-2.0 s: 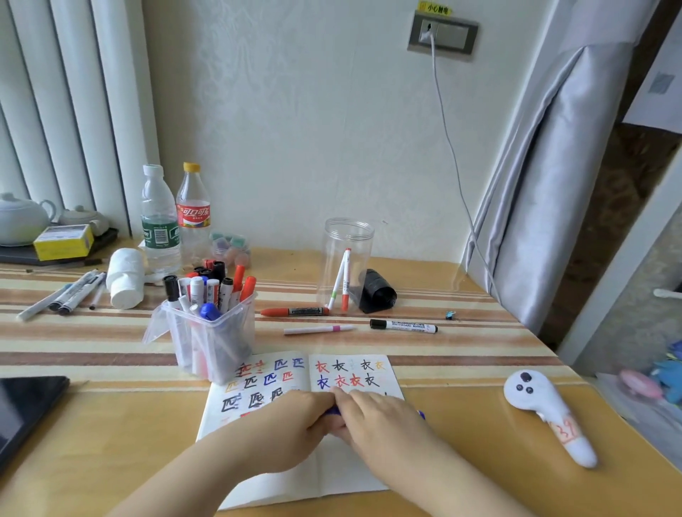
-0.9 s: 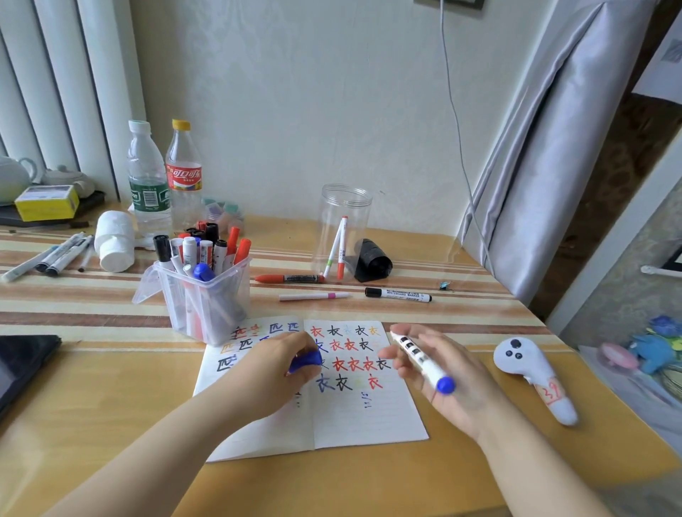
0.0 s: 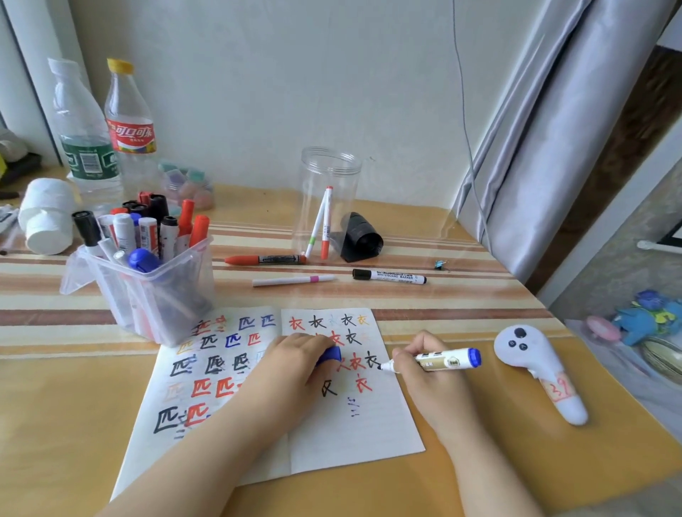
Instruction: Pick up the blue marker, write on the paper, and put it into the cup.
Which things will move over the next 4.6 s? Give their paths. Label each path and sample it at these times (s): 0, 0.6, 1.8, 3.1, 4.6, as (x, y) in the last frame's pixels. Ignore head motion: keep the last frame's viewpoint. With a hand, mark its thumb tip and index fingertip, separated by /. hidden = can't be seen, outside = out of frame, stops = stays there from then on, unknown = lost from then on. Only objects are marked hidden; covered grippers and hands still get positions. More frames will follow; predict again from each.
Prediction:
blue marker: (435, 361) (428, 370) (440, 372) (335, 352) (338, 158)
left hand: (335, 354)/(339, 342) (334, 355)/(338, 343) (337, 354)/(338, 342) (298, 353)/(297, 366) (319, 212)/(316, 194)
right hand: (397, 353)/(413, 369) (391, 364)/(410, 378) (403, 376)/(422, 384) (355, 325)/(368, 353) (344, 137)/(352, 138)

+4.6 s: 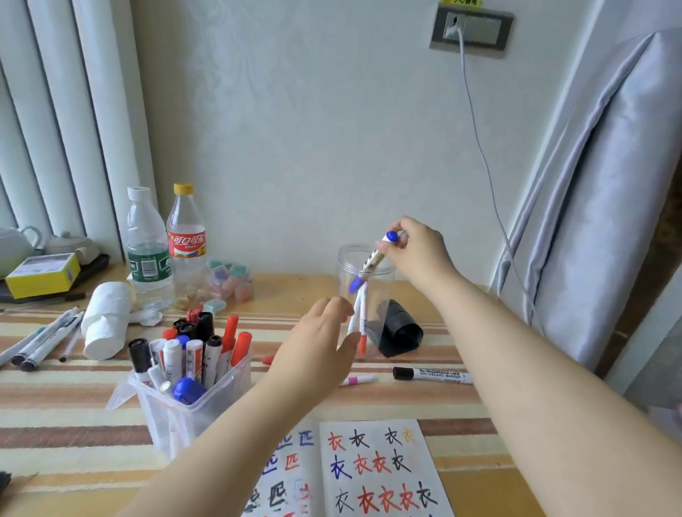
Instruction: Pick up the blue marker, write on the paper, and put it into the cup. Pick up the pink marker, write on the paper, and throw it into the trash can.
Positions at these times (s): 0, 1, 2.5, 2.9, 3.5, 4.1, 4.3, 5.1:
blue marker: (374, 260) (367, 318) stops
thin white and pink marker: (356, 381) (328, 387) outside outside outside outside outside outside
left hand: (358, 323)/(355, 304) (321, 403)/(319, 382) outside (290, 503)/outside outside outside stops
right hand: (379, 240)/(387, 240) (340, 379)/(332, 366) outside outside/(391, 453) outside outside outside outside

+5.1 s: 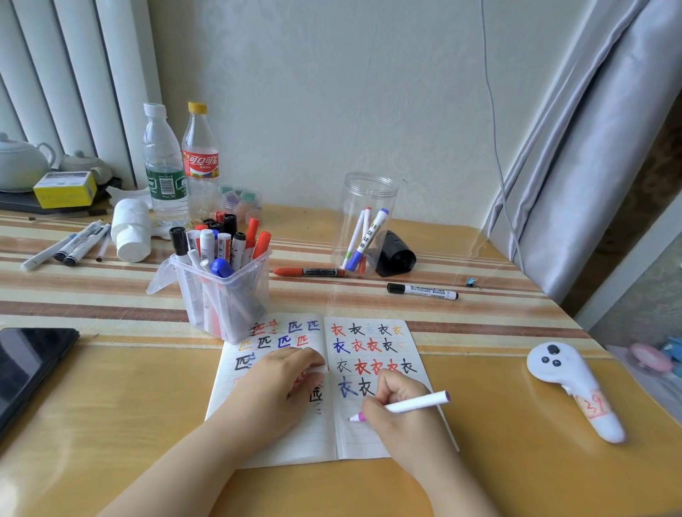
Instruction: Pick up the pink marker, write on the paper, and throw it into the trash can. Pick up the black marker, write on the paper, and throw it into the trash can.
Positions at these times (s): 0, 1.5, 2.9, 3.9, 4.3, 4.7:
thin white and pink marker: (402, 406) (335, 354) hidden hidden hidden hidden
black whiteboard marker: (422, 291) (422, 291) hidden (411, 288) (387, 295) (344, 334)
left hand: (319, 371)/(325, 366) (276, 387)/(285, 381) unknown
right hand: (368, 399)/(391, 415) (283, 345)/(315, 377) unknown

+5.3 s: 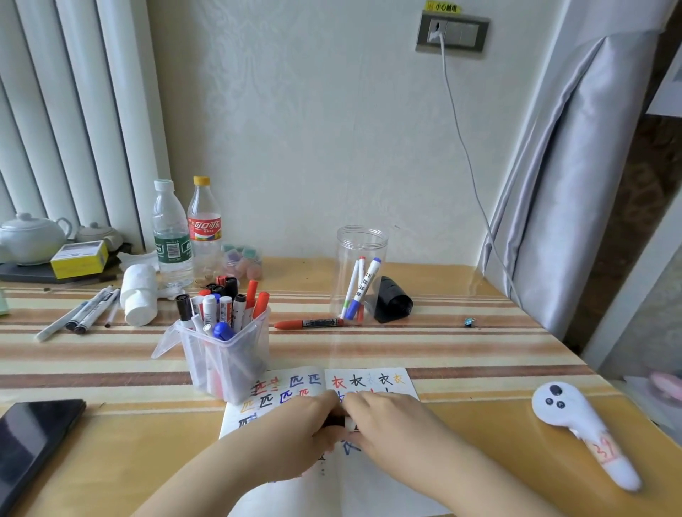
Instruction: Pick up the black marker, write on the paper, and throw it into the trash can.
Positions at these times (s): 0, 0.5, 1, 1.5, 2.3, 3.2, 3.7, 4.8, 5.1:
black whiteboard marker: (343, 420) (350, 436) (346, 439) (411, 432) (411, 454) (409, 456) (409, 457) (398, 414) (398, 412)
left hand: (347, 417)/(336, 419) (350, 432)/(338, 435) (344, 436)/(335, 446) (323, 407)/(316, 410) (339, 439)/(345, 431) (337, 442)/(344, 430) (338, 442)/(344, 430) (352, 432)/(358, 435) (356, 438)/(354, 458)
right hand: (341, 420)/(349, 414) (343, 454)/(358, 435) (341, 452)/(335, 424) (386, 416)/(381, 385) (361, 444)/(376, 456) (362, 449)/(385, 464) (364, 455)/(385, 472) (358, 409)/(381, 424) (361, 404)/(392, 425)

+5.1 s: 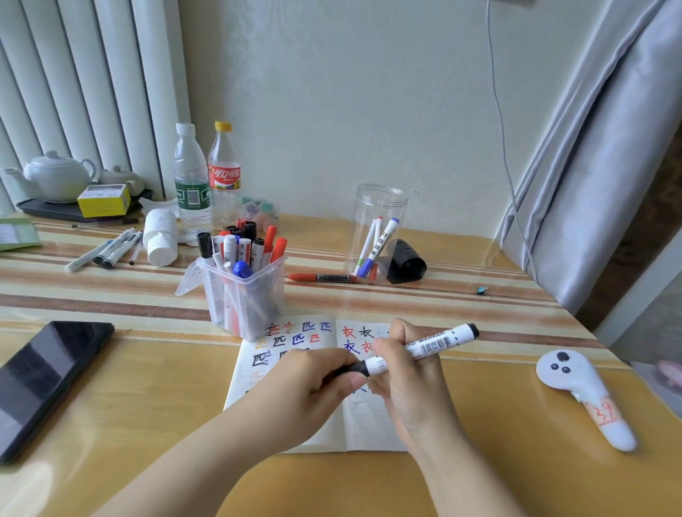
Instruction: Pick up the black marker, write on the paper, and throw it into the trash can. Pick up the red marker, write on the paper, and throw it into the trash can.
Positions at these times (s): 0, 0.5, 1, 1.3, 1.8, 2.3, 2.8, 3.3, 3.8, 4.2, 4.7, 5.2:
black whiteboard marker: (408, 352) (253, 336) outside outside hidden hidden hidden hidden hidden hidden hidden hidden
red marker with dark barrel: (323, 278) (323, 278) (323, 278) (323, 278) (323, 278) (323, 278) (309, 275) (336, 305) (348, 374) (396, 365) (430, 377) (412, 396)
left hand: (366, 370)/(362, 389) (207, 354)/(215, 350) unknown
right hand: (372, 343)/(400, 363) (277, 310)/(285, 316) outside outside outside (309, 300)/(303, 296) (310, 285)/(314, 272) (340, 307)/(330, 293) (351, 386)/(354, 384) (390, 371)/(381, 321) (389, 358)/(392, 374) (369, 386)/(387, 398)

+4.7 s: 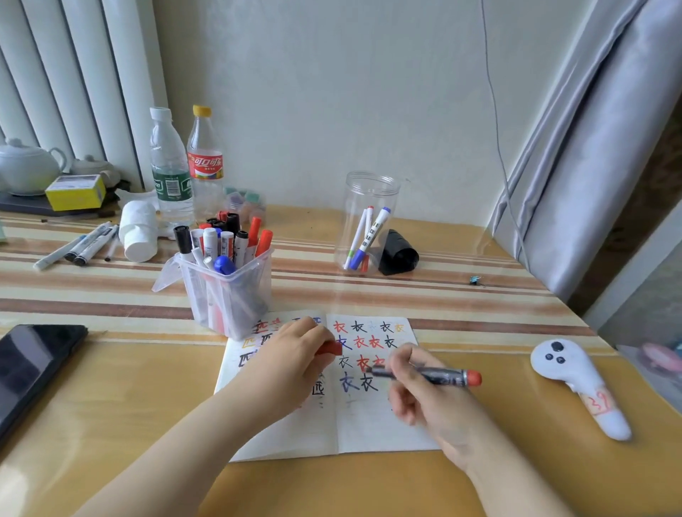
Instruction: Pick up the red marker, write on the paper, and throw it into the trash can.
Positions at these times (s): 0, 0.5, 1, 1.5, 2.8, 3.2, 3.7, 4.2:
red marker with dark barrel: (426, 375) (406, 393) (403, 394) (418, 380) (367, 361) (132, 362) hidden hidden
left hand: (334, 347)/(338, 343) (337, 373)/(345, 368) (336, 370)/(345, 368) (332, 366)/(344, 363) (332, 371)/(338, 368) (106, 373)/(112, 359) unknown
right hand: (383, 356)/(386, 372) (362, 384)/(381, 397) (360, 385)/(380, 399) (368, 373)/(380, 379) (358, 339)/(383, 370) (186, 335)/(187, 349) unknown

